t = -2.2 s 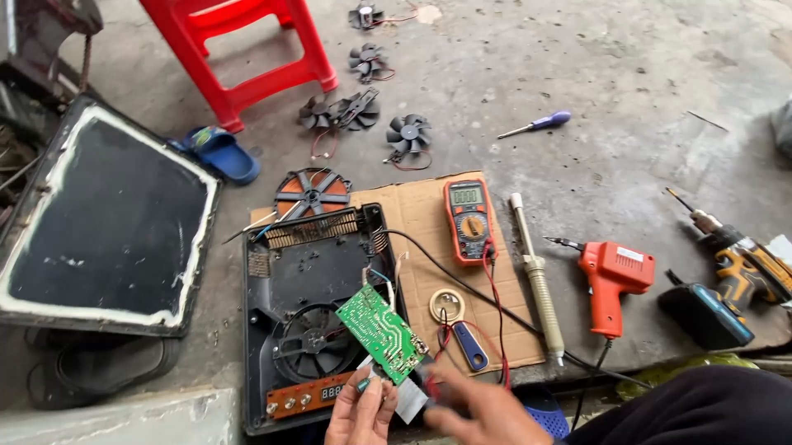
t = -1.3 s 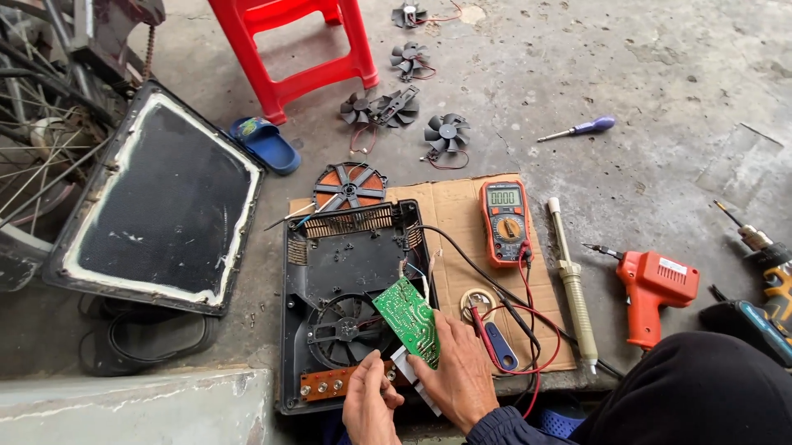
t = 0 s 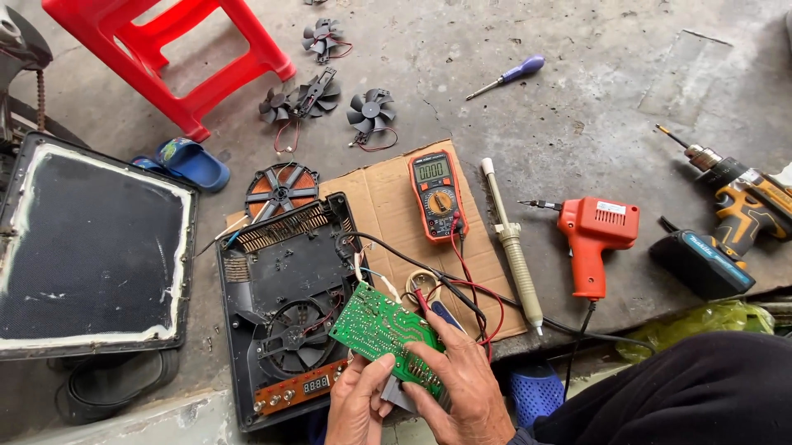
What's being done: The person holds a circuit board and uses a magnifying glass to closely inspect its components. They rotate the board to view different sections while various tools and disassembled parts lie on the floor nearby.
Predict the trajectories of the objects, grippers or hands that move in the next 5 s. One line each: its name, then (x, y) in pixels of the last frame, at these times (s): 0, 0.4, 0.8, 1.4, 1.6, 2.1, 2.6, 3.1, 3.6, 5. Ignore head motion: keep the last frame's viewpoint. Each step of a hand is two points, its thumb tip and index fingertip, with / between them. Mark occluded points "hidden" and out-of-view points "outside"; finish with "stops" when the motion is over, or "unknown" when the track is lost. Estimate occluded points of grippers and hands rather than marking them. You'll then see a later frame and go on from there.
left hand: (389, 358)/(387, 347) (384, 359)/(388, 341) (349, 345)/(390, 343) (358, 345)/(358, 330) (363, 340)/(366, 327) (371, 341)/(375, 335) (365, 340)/(362, 338) (371, 342)/(372, 339) (378, 342)/(379, 336) (382, 334)/(384, 328)
right hand: (408, 383)/(409, 344) (400, 385)/(390, 344) (408, 368)/(390, 336) (433, 340)/(391, 339) (435, 342)/(393, 339) (435, 345)/(393, 345) (415, 334)/(409, 331) (406, 329)/(399, 313) (392, 325)/(393, 331) (401, 318)/(394, 329)

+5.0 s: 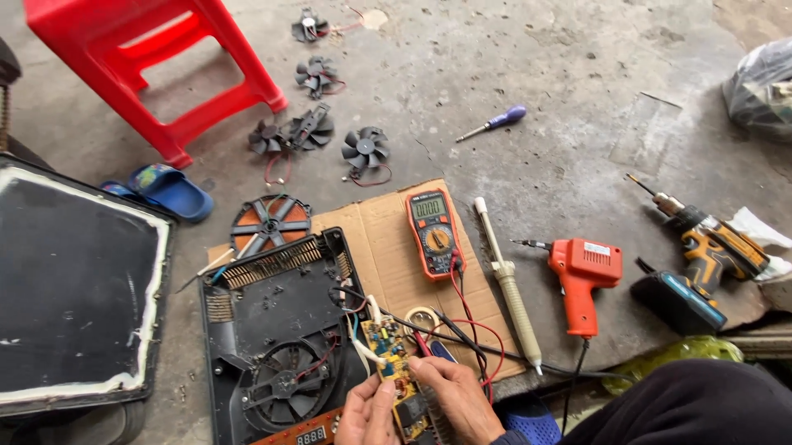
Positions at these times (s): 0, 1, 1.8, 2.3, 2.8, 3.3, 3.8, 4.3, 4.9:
circuit board with heatsink: (400, 381) (410, 374) (382, 376) (372, 388) stops
magnifying glass with blue handle: (431, 337) (431, 337) (428, 340) (468, 372) (431, 380) (407, 412) stops
left hand: (391, 380)/(389, 372) (353, 354)/(349, 361) (378, 401)/(371, 397) (380, 423)/(383, 394) (349, 400)/(384, 392) (359, 401)/(395, 388) stops
right hand: (411, 362)/(403, 374) (425, 349)/(412, 370) (434, 363)/(448, 355) (478, 367)/(487, 380) (436, 419)/(427, 406) (421, 422)/(404, 418) (410, 421)/(391, 418) stops

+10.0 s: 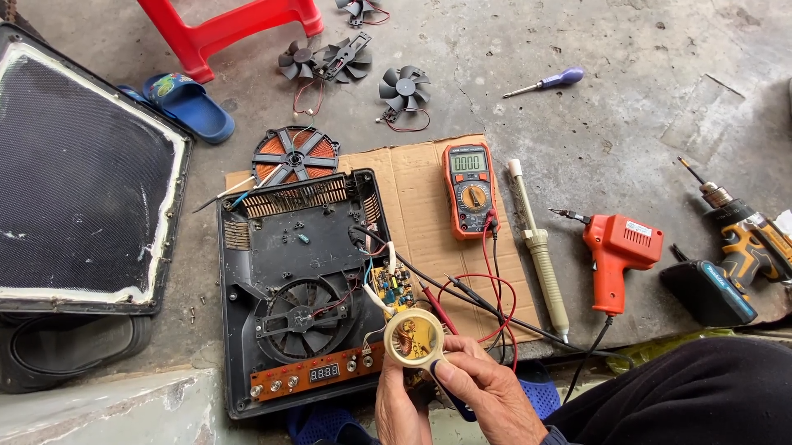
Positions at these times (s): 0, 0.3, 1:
circuit board with heatsink: (405, 330) (417, 320) (439, 329)
magnifying glass with blue handle: (429, 360) (453, 344) (482, 320)
left hand: (392, 344)/(410, 335) (419, 338)/(414, 305) (465, 367)/(461, 318)
right hand: (439, 369)/(417, 365) (462, 353)/(441, 360) (491, 319)/(462, 341)

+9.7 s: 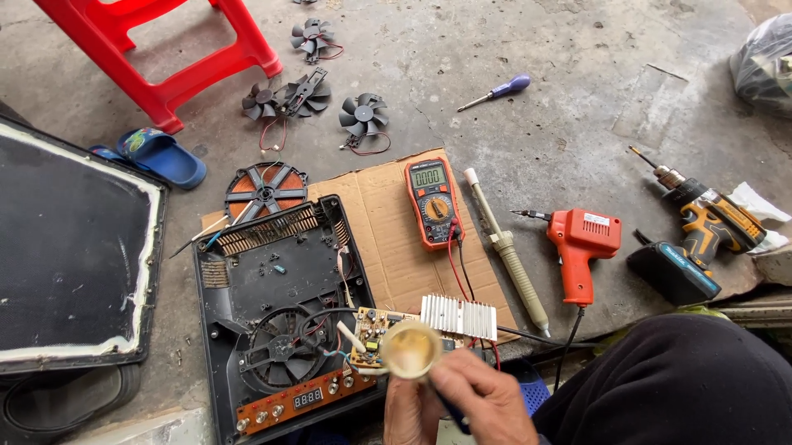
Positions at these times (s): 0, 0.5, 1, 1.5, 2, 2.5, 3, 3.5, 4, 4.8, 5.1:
circuit board with heatsink: hidden (409, 342) (405, 340) (405, 338) (404, 338) (408, 343) (409, 345) (408, 345) (406, 348) (401, 358) (400, 359)
magnifying glass with blue handle: (428, 375) (482, 333) (478, 336) (475, 336) (472, 336) (471, 337) (472, 337) (471, 338) (471, 337) (462, 343) (460, 345)
right hand: (437, 371)/(429, 385) (488, 329)/(472, 338) (482, 333)/(468, 340) (478, 334)/(464, 345) (475, 335)/(461, 339) (473, 335)/(460, 346) (473, 336)/(460, 343) (473, 336)/(460, 342) (474, 336)/(460, 344) (464, 342)/(453, 346) (463, 343)/(451, 345)

